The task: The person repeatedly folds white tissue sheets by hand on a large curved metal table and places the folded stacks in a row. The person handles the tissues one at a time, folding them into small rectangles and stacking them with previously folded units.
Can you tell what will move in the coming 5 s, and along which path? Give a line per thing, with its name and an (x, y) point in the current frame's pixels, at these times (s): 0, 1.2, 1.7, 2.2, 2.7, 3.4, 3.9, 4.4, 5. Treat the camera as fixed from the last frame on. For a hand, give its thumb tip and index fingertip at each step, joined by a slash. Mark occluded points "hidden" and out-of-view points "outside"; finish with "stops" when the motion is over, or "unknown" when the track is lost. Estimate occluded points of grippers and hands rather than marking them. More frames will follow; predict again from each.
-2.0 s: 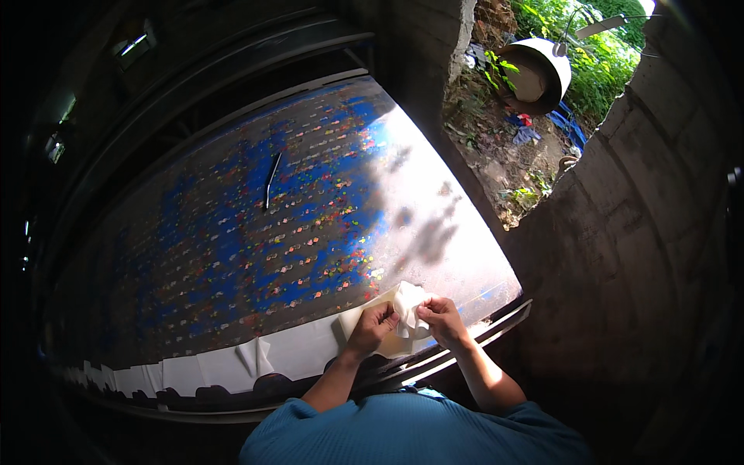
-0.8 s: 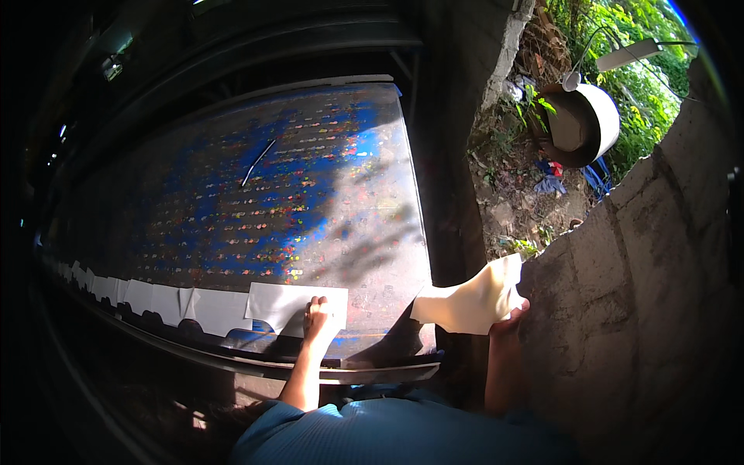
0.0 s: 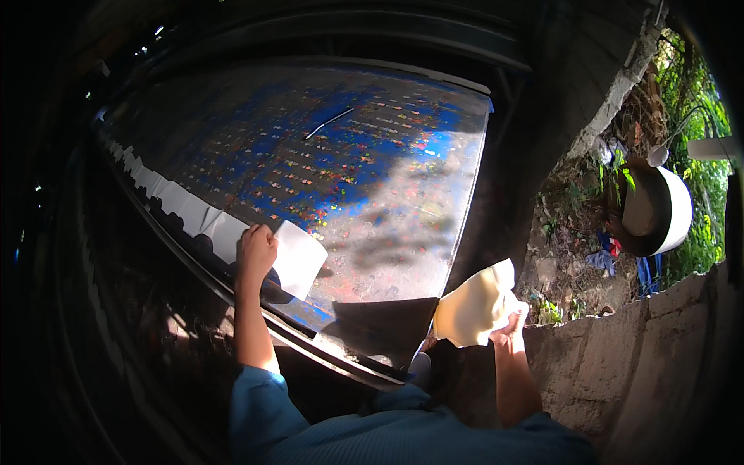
stack of white sheets: (477, 306) (477, 186) (505, 136) (523, 113) (515, 89) (486, 72) (476, 62) (457, 62) (416, 54)
left hand: (270, 240)/(268, 240) (429, 237)/(426, 232) (491, 164)/(489, 164) (504, 124)/(504, 122) (504, 97)/(503, 98) (487, 76)/(485, 78) (479, 68)/(478, 71) (468, 64)/(467, 66) (454, 80)/(449, 84)
right hand: (508, 303)/(497, 291) (493, 179)/(489, 176) (517, 133)/(511, 132) (536, 112)/(528, 112) (524, 86)/(515, 86) (490, 64)/(482, 66) (477, 56)/(471, 60) (456, 54)/(450, 59) (426, 61)/(425, 64)

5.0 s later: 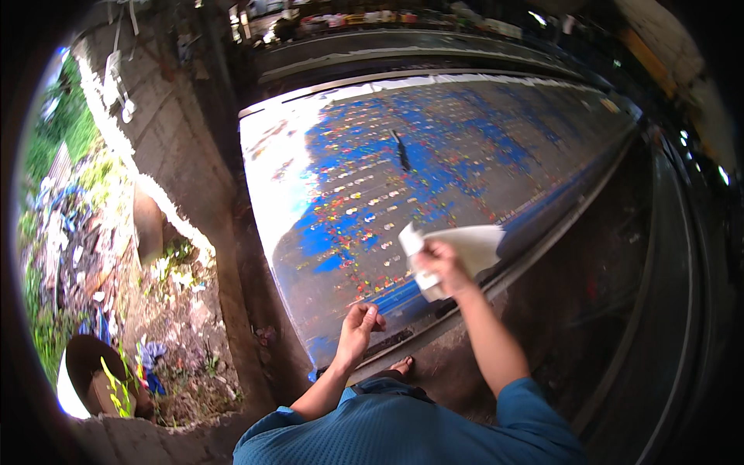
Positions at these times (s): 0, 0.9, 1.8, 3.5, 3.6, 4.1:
stack of white sheets: (451, 253) (433, 259) (495, 231) (492, 238) (496, 237) (551, 184)
white notched sheet: hidden (366, 293) (386, 284) stops
white notched sheet: hidden hidden hidden hidden (470, 245) (429, 240)
left hand: (372, 309)/(379, 309) (333, 305)/(328, 311) (481, 245)/(468, 248) (477, 243)/(477, 235) (470, 245)/(467, 235) (428, 235)/(419, 226)
right hand: (420, 256)/(415, 252) (454, 234)/(454, 236) (475, 238)/(466, 233) (489, 246)/(485, 246) (496, 238)/(491, 239) (548, 173)/(537, 171)

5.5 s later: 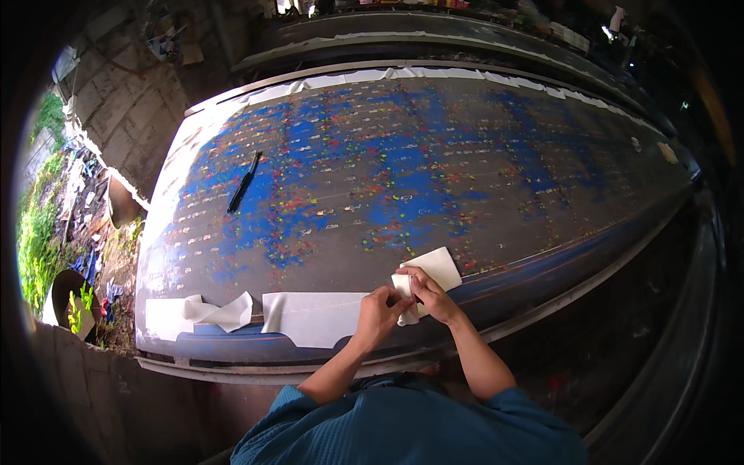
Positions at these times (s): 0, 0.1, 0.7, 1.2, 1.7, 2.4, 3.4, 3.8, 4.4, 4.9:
stack of white sheets: (428, 277) (430, 276) (440, 282) (572, 234) (506, 268) (538, 257) (574, 236) (626, 211) (599, 233) (616, 231)
white notched sheet: hidden hidden hidden (364, 293) (412, 294) (428, 290) stops
white notched sheet: hidden hidden hidden hidden hidden hidden (557, 239) (540, 228) (564, 247) (569, 245)
left hand: (405, 301)/(398, 300) (411, 300)/(406, 300) (437, 296)/(437, 299) (333, 280)/(343, 275) (459, 273)/(456, 274) (549, 266)/(539, 265) (544, 233)/(546, 235) (544, 223)/(546, 223) (580, 239)/(577, 237) (620, 243)/(616, 242)
right hand: (407, 285)/(399, 274) (416, 291)/(411, 270) (456, 288)/(453, 289) (578, 218)/(574, 217) (478, 268)/(473, 268) (552, 255)/(551, 243) (582, 225)/(578, 223) (628, 203)/(622, 200) (601, 231)/(598, 226) (622, 241)/(619, 227)

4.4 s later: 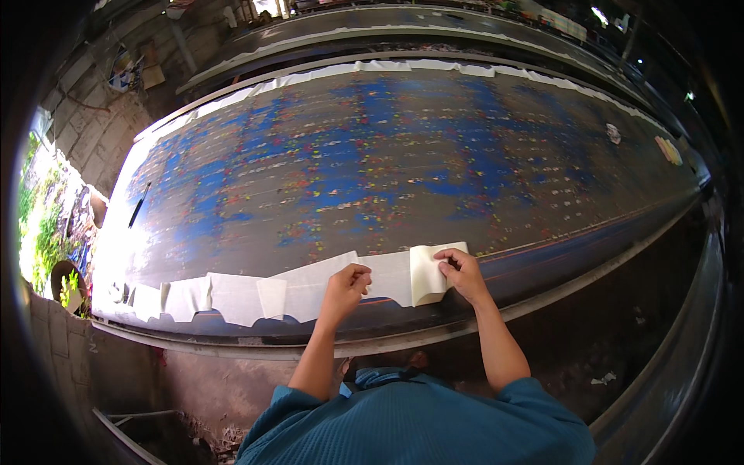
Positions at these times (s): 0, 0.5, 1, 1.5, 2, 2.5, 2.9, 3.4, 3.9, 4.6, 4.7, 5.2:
stack of white sheets: (434, 271) (502, 274) (555, 272) (632, 205) (594, 216) (596, 213) (616, 209) (647, 207) (647, 215) (664, 198) (658, 200) (641, 209)
white notched sheet: (307, 287) (327, 285) (327, 285) (327, 285) (327, 285) (327, 285) (327, 285) (327, 285) (327, 285) (327, 285) (327, 285) hidden
white notched sheet: hidden hidden (470, 261) (458, 240) (481, 256) stops
white notched sheet: hidden hidden hidden hidden hidden hidden (537, 244) (552, 237) stops
white notched sheet: hidden hidden hidden hidden hidden hidden hidden hidden hidden (591, 217) (585, 221) (576, 229)
left hand: (369, 278)/(370, 273) (471, 293)/(463, 290) (497, 275)/(493, 272) (468, 218)/(466, 214) (533, 246)/(527, 240) (539, 245)/(533, 239) (511, 240)/(504, 235) (592, 231)/(587, 230) (603, 233)/(602, 233) (608, 199)/(606, 198) (608, 206)/(605, 206) (604, 221)/(602, 221)
right hand: (437, 267)/(434, 259) (476, 289)/(479, 264) (518, 272)/(521, 258) (615, 206)/(615, 199) (535, 244)/(534, 233) (546, 240)/(545, 231) (606, 213)/(606, 207) (609, 217)/(607, 208) (612, 227)/(608, 222) (643, 195)/(641, 190) (627, 200)/(624, 196) (627, 216)/(627, 212)

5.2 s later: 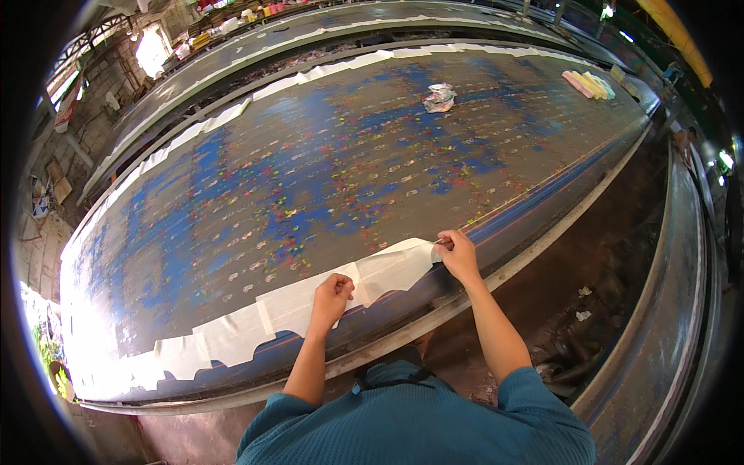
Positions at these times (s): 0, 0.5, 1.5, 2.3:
stack of white sheets: (393, 267) (419, 248) (447, 230) (500, 220)
left hand: (350, 285)/(350, 282) (378, 273)/(376, 269) (404, 256)/(401, 256) (572, 228)/(570, 228)
right hand: (436, 247)/(437, 238) (440, 245)/(442, 243) (466, 221)/(470, 223) (584, 215)/(582, 218)

